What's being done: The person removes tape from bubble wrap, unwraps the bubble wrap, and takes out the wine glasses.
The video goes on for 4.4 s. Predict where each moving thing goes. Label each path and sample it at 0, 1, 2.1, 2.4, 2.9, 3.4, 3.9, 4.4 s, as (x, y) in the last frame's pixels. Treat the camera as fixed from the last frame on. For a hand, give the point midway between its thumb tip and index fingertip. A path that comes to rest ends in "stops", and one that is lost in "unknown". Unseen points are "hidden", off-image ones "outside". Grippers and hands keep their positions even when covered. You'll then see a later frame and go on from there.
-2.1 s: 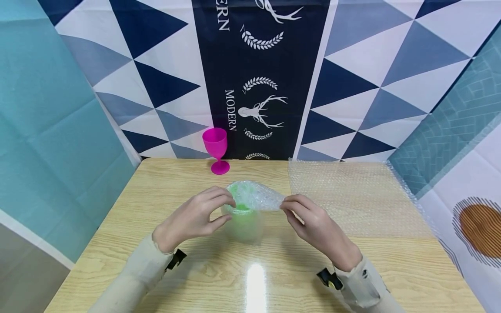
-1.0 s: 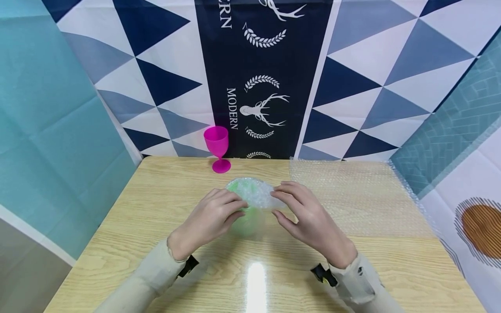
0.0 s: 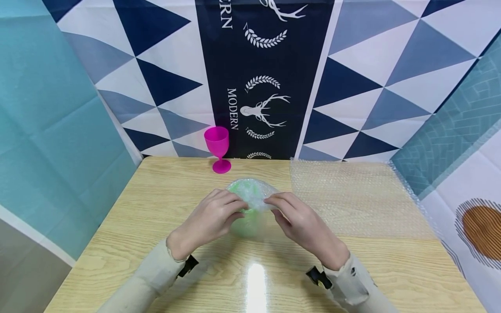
right hand: (278, 204) (286, 203) (278, 203) (268, 209) (276, 211) (273, 212) (277, 213) (284, 214)

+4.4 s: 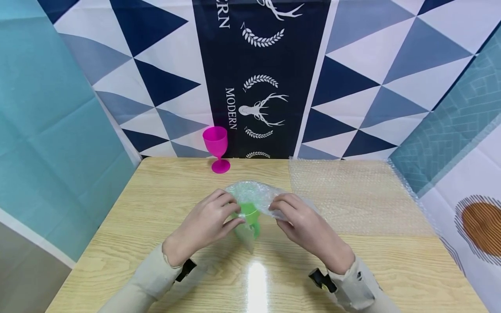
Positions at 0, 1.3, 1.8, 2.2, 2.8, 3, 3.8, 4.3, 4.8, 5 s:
right hand: (283, 213) (294, 208) (295, 207) (288, 211) (285, 208) (285, 201) (286, 199) (287, 202) (276, 197) (274, 197)

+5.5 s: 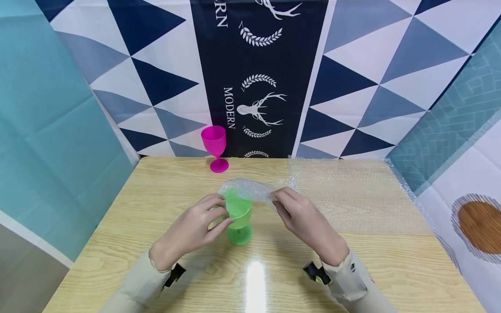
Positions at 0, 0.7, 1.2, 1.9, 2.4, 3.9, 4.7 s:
green plastic wine glass: (238, 216) (236, 217) (236, 217) (231, 218) stops
left hand: (239, 221) (226, 216) (226, 209) (221, 204) (217, 200) (222, 202) (209, 188)

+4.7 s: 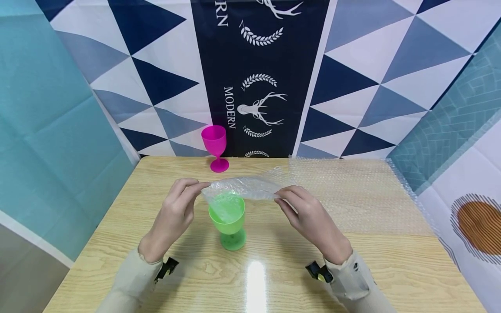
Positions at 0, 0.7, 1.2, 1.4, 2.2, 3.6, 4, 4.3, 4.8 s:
left hand: (210, 188) (202, 185) (214, 198) (226, 206) (206, 189) (202, 185) (197, 185) (197, 189) (194, 194)
right hand: (284, 200) (283, 196) (280, 199) (280, 199) (280, 198) (285, 206) (291, 207) (293, 210) (305, 209)

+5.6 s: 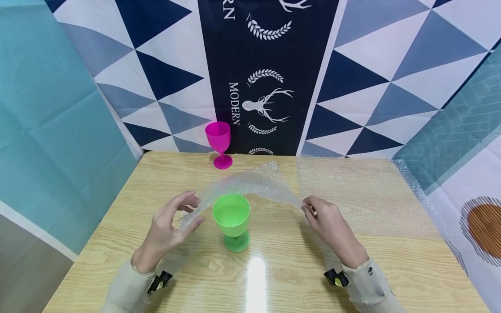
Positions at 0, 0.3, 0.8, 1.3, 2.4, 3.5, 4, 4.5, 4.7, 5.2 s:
crumpled bubble wrap sheet: (247, 183) (247, 183) (247, 183) (248, 183) (258, 167) (279, 177) (289, 177) (289, 181) (290, 186) (293, 198)
left hand: (206, 205) (207, 209) (202, 210) (200, 208) (208, 191) (214, 179) (214, 178) (220, 193) (222, 199) (227, 210)
right hand: (311, 207) (312, 207) (313, 206) (316, 211) (332, 191) (361, 175) (367, 174) (343, 198) (346, 200) (351, 202)

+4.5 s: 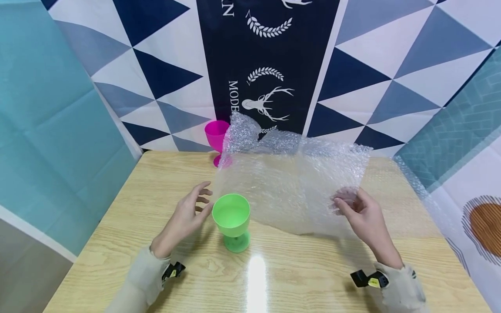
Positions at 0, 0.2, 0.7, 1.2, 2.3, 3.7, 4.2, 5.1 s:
green plastic wine glass: (233, 222) (233, 222) (233, 222) (233, 222) (234, 222) (225, 216) (215, 210) (202, 204)
crumpled bubble wrap sheet: (290, 181) (290, 185) (293, 197) (290, 198) stops
left hand: (219, 193) (222, 199) (227, 210) (233, 223) (247, 232) (238, 227) (229, 220) (218, 213)
right hand: (344, 198) (348, 200) (353, 202) (353, 203) (348, 204) (347, 208) stops

